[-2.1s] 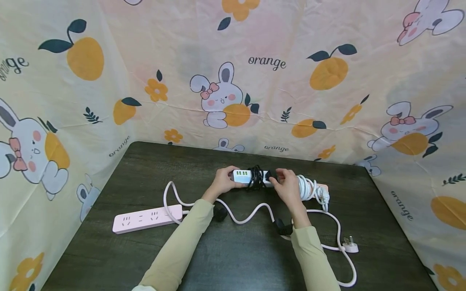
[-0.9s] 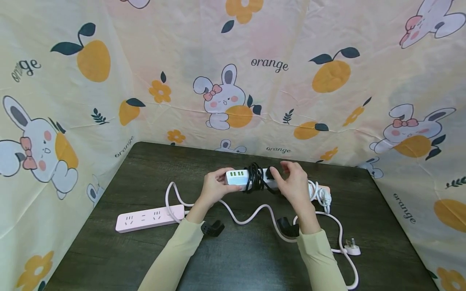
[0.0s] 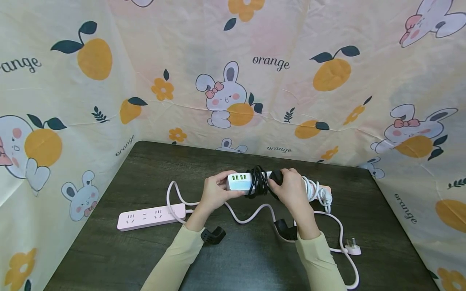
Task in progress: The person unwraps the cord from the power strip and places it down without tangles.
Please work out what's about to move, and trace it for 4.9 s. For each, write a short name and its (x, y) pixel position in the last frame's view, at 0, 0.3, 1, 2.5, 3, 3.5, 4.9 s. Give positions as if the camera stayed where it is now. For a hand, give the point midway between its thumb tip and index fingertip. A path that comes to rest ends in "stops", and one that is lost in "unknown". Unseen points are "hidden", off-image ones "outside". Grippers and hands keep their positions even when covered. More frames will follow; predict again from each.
white power strip with black cord: (253, 181) (254, 180) (244, 171) (234, 159) (240, 163) (240, 164) (244, 174)
left hand: (239, 183) (240, 182) (228, 175) (215, 164) (220, 166) (220, 167) (223, 174)
right hand: (275, 177) (276, 175) (275, 183) (306, 215) (308, 225) (298, 209) (288, 170)

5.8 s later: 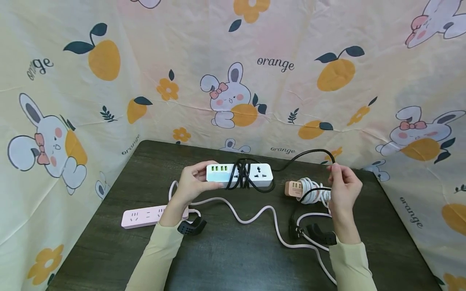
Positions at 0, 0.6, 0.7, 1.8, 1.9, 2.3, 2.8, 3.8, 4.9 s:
white power strip with black cord: (240, 175) (228, 164) (227, 162) (228, 160) (229, 161) (233, 164) (234, 165) (230, 164) (221, 159)
left hand: (218, 175) (209, 167) (208, 166) (208, 164) (209, 164) (213, 167) (213, 168) (210, 167) (200, 164)
right hand: (332, 167) (351, 199) (339, 208) (317, 246) (311, 235) (263, 193) (240, 189) (276, 184) (318, 215)

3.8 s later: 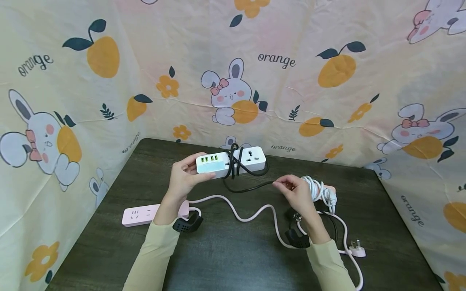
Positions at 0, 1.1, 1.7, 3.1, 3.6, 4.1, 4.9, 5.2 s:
white power strip with black cord: (231, 162) (221, 157) (223, 155) (229, 159) (231, 163) (230, 162) (219, 159) (211, 153)
left hand: (210, 165) (200, 162) (202, 160) (208, 163) (209, 165) (208, 165) (198, 163) (191, 159)
right hand: (277, 182) (319, 214) (314, 257) (248, 202) (271, 180) (283, 194) (332, 174) (337, 203)

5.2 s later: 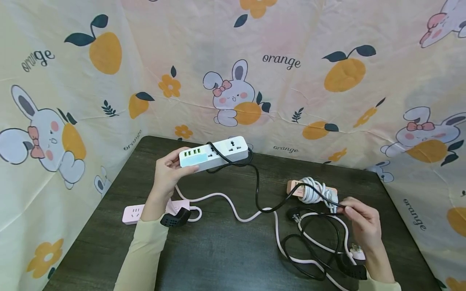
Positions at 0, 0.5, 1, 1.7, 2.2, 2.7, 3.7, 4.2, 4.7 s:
white power strip with black cord: (214, 154) (217, 158) (223, 161) (230, 166) (238, 171) (221, 167) (170, 163) (158, 169) (158, 175)
left hand: (193, 159) (196, 163) (202, 166) (209, 169) (215, 173) (198, 169) (153, 167) (144, 171) (143, 176)
right hand: (341, 207) (320, 231) (310, 250) (266, 203) (233, 185) (281, 168) (276, 202) (269, 212) (267, 215)

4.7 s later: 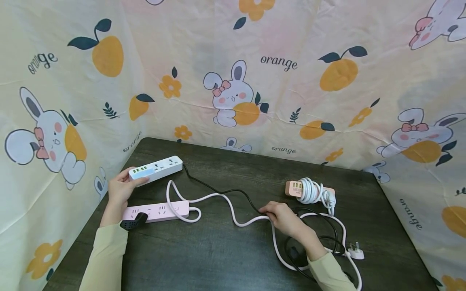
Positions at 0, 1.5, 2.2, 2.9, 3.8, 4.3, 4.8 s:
left hand: (141, 173) (146, 175) (222, 162) (262, 173) (288, 179) (292, 185) (296, 190)
right hand: (263, 213) (284, 207) (330, 199) (336, 199) (335, 195) stops

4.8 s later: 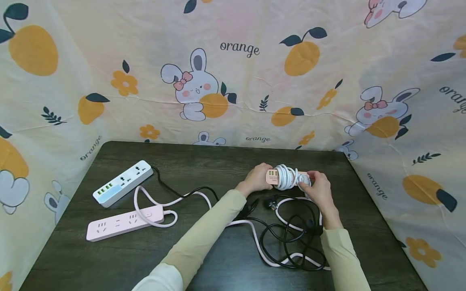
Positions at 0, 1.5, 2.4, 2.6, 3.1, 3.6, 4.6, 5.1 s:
orange power strip with white cord: (288, 178) (258, 155) (217, 160) (215, 162) (215, 168) (216, 167) stops
left hand: (272, 178) (242, 158) (200, 165) (197, 168) (199, 173) (199, 172) (204, 175) (203, 174)
right hand: (306, 179) (283, 151) (236, 151) (231, 154) (231, 164) (233, 161) (239, 167) (238, 164)

